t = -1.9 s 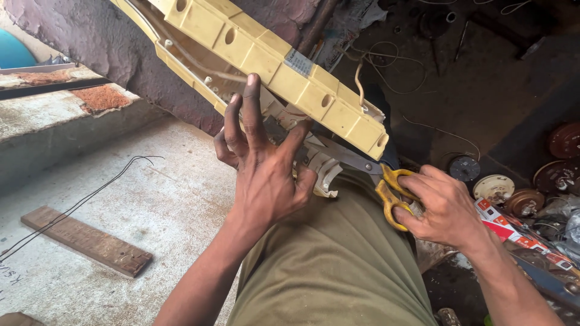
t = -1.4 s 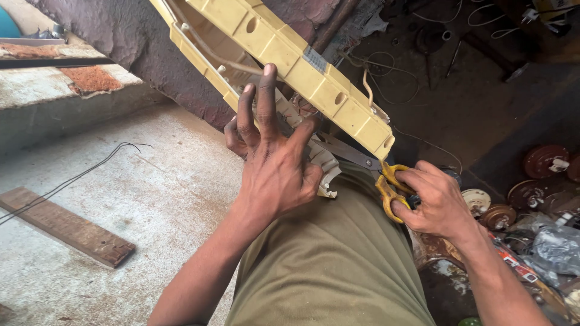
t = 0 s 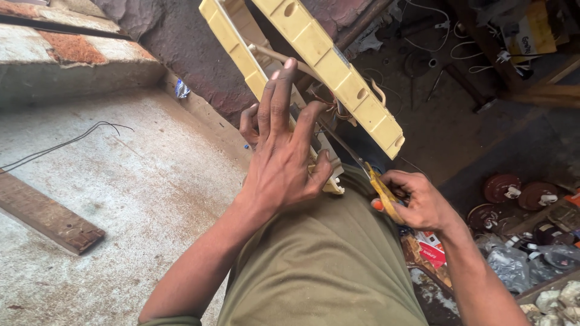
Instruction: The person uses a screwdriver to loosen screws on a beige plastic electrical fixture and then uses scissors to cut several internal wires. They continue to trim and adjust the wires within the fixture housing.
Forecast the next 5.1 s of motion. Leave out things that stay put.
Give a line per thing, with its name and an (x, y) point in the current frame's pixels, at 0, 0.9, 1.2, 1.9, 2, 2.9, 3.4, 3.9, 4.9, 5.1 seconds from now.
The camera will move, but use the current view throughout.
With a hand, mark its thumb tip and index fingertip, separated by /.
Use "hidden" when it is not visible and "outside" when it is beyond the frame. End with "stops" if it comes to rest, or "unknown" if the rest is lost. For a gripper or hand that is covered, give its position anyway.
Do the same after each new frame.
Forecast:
yellow-handled scissors: (367, 169) (363, 174) (362, 177) (359, 175) (359, 175) (355, 175) (349, 172) (352, 171) (371, 191) (394, 207)
left hand: (321, 157)/(321, 106) (320, 162)/(319, 128) (319, 160)/(323, 119) (316, 167)/(330, 114) (315, 167)/(330, 113) (312, 171)/(329, 113) (312, 169)/(331, 111) (314, 170)/(332, 109) (318, 165)/(330, 113) (317, 153)/(324, 119)
right hand: (385, 204)/(380, 187) (375, 206)/(372, 202) (376, 208)/(373, 205) (375, 206)/(369, 202) (376, 206)/(369, 202) (363, 205)/(365, 203) (350, 208)/(366, 198) (371, 200)/(361, 199) (384, 227)/(393, 228) (411, 249)/(416, 244)

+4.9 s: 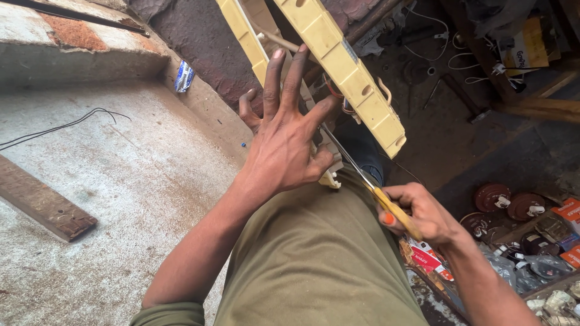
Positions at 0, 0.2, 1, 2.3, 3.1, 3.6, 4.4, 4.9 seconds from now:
yellow-handled scissors: (372, 186) (394, 203) (418, 157) (287, 56) (303, 49) (348, 90) (347, 93) (350, 86)
beige plastic housing half with buttons and handwriting: (256, 56) (258, 58) (249, 78) (240, 91) (224, 77) (223, 75) (224, 82) (226, 78)
left hand: (321, 156)/(336, 103) (321, 143)/(331, 109) (314, 122)/(308, 120) (301, 126)/(293, 116) (304, 118)/(261, 107) (299, 113)/(255, 113) (303, 118)/(210, 112) (304, 116)/(210, 112)
right hand: (384, 221)/(392, 224) (409, 244)/(414, 240) (435, 214)/(438, 200) (317, 116)/(314, 82) (305, 109)/(307, 85) (378, 141)/(388, 91) (383, 137)/(394, 89) (395, 106)/(396, 81)

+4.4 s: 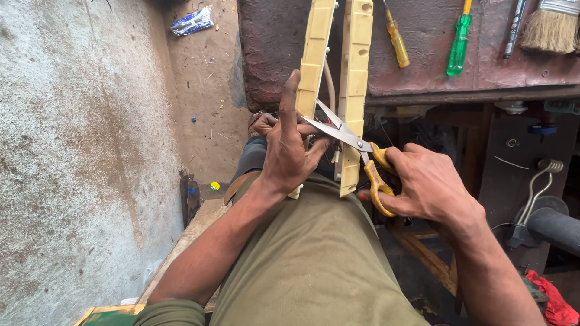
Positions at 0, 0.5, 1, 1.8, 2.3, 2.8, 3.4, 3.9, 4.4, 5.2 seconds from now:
yellow-handled scissors: (363, 148) (365, 145) (363, 144) (355, 133) (356, 133) (355, 135) (355, 137) (354, 134) (425, 52) (443, 45)
left hand: (331, 139)/(289, 78) (333, 139)/(282, 77) (324, 141)/(283, 84) (311, 141)/(275, 81) (321, 133)/(273, 79) (312, 136)/(272, 78) (307, 136)/(268, 73) (319, 128)/(267, 74) (328, 131)/(280, 76) (334, 134)/(312, 77)
right hand: (368, 194)/(393, 168) (383, 180)/(396, 165) (361, 187)/(392, 158) (381, 166)/(389, 143) (382, 154)/(390, 144) (375, 167)/(386, 144) (378, 178)/(391, 151) (377, 166)/(386, 146) (408, 85)/(437, 76) (384, 104)/(387, 105)

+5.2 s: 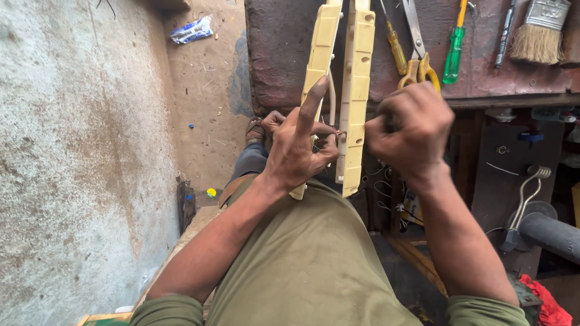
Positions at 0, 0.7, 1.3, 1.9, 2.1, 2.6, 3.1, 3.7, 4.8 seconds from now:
marker pen with blue and silver label: (505, 34) (505, 34) (505, 34) (505, 34) (488, 64) (441, 148) (387, 258) (340, 275) (393, 196)
beige plastic housing half with buttons and handwriting: (317, 71) (321, 75) (317, 74) (324, 79) (318, 84) (324, 89) (324, 89) (324, 89) (339, 86)
beige plastic housing half with screw holes: (358, 80) (358, 80) (359, 82) (385, 91) stops
left hand: (334, 138)/(315, 83) (333, 142)/(334, 98) (341, 150)/(340, 109) (329, 148)/(336, 143) (322, 153)/(326, 152) (336, 196)/(324, 162) (332, 257)/(323, 234) (272, 234)/(262, 227) (344, 153)/(336, 136)
right hand: (382, 110)/(384, 110) (366, 139)/(369, 126) (350, 146)/(354, 141) (464, 73)/(466, 65) (503, 42)/(517, 38) (454, 156)/(446, 146) (348, 259)/(339, 232) (305, 262)/(308, 245) (364, 174)/(372, 168)

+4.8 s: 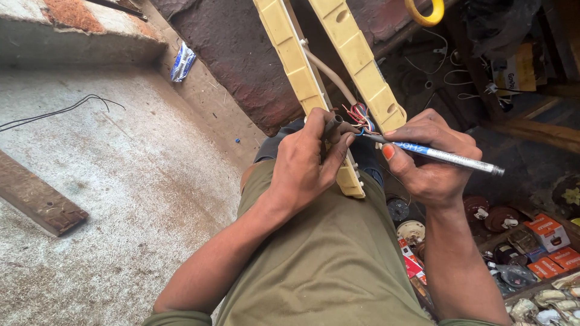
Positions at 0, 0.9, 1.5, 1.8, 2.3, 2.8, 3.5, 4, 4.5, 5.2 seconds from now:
marker pen with blue and silver label: (435, 154) (439, 153) (440, 154) (439, 153) (441, 153) (472, 177) (391, 239) (447, 236) outside outside
beige plastic housing half with buttons and handwriting: (299, 72) (303, 74) (303, 75) (303, 76) (304, 76) (295, 85) (295, 85) (295, 85) (295, 85) (278, 78)
beige plastic housing half with screw holes: (355, 53) (355, 53) (355, 53) (355, 53) (355, 53) (355, 53) (355, 53) (355, 53) (355, 53) (340, 61)
left hand: (351, 137)/(331, 127) (350, 139)/(330, 131) (352, 138)/(332, 131) (351, 138)/(331, 131) (352, 138)/(332, 131) (347, 143)/(317, 147) (345, 182)/(340, 179) (395, 193)/(383, 185) (335, 175)/(300, 165) (330, 147)/(332, 126)
right hand: (388, 144)/(394, 131) (390, 146)/(395, 134) (389, 146)/(395, 133) (391, 146)/(395, 134) (393, 146)/(396, 135) (439, 176)/(436, 151) (344, 221)/(361, 207) (389, 215)/(406, 206) outside (377, 158)/(388, 104)

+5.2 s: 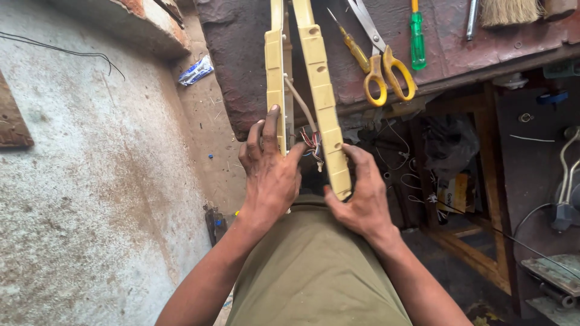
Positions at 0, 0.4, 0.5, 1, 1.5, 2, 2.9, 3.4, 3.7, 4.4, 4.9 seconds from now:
yellow-handled scissors: (378, 43) (378, 43) (378, 43) (378, 43) (378, 43) (378, 43) (384, 37) (432, 117) (340, 240) (321, 239) (322, 231)
beige plastic housing half with buttons and handwriting: (275, 91) (272, 87) (273, 86) (266, 85) (266, 84) (260, 84) (265, 91) (278, 96) (287, 92) (301, 86) (309, 87)
beige plastic housing half with screw holes: (323, 92) (327, 87) (329, 85) (320, 82) (321, 79) (326, 80) (340, 108) stops
left hand: (294, 167)/(301, 149) (286, 172)/(293, 163) (288, 174)/(294, 162) (294, 171)/(293, 156) (287, 166)/(292, 146) (285, 164)/(259, 117) (279, 182)/(260, 132) (295, 180)/(263, 123) (297, 180)/(273, 121) (305, 165)/(315, 150) (305, 185)/(318, 151)
right hand: (327, 186)/(347, 143) (345, 182)/(358, 139) (345, 182)/(358, 138) (324, 160)/(315, 129) (299, 169)/(297, 134) (303, 157)/(304, 147) (384, 76)/(403, 64) (421, 168)/(412, 153) (349, 300)/(345, 270) (317, 278)/(323, 260) (318, 274)/(326, 249)

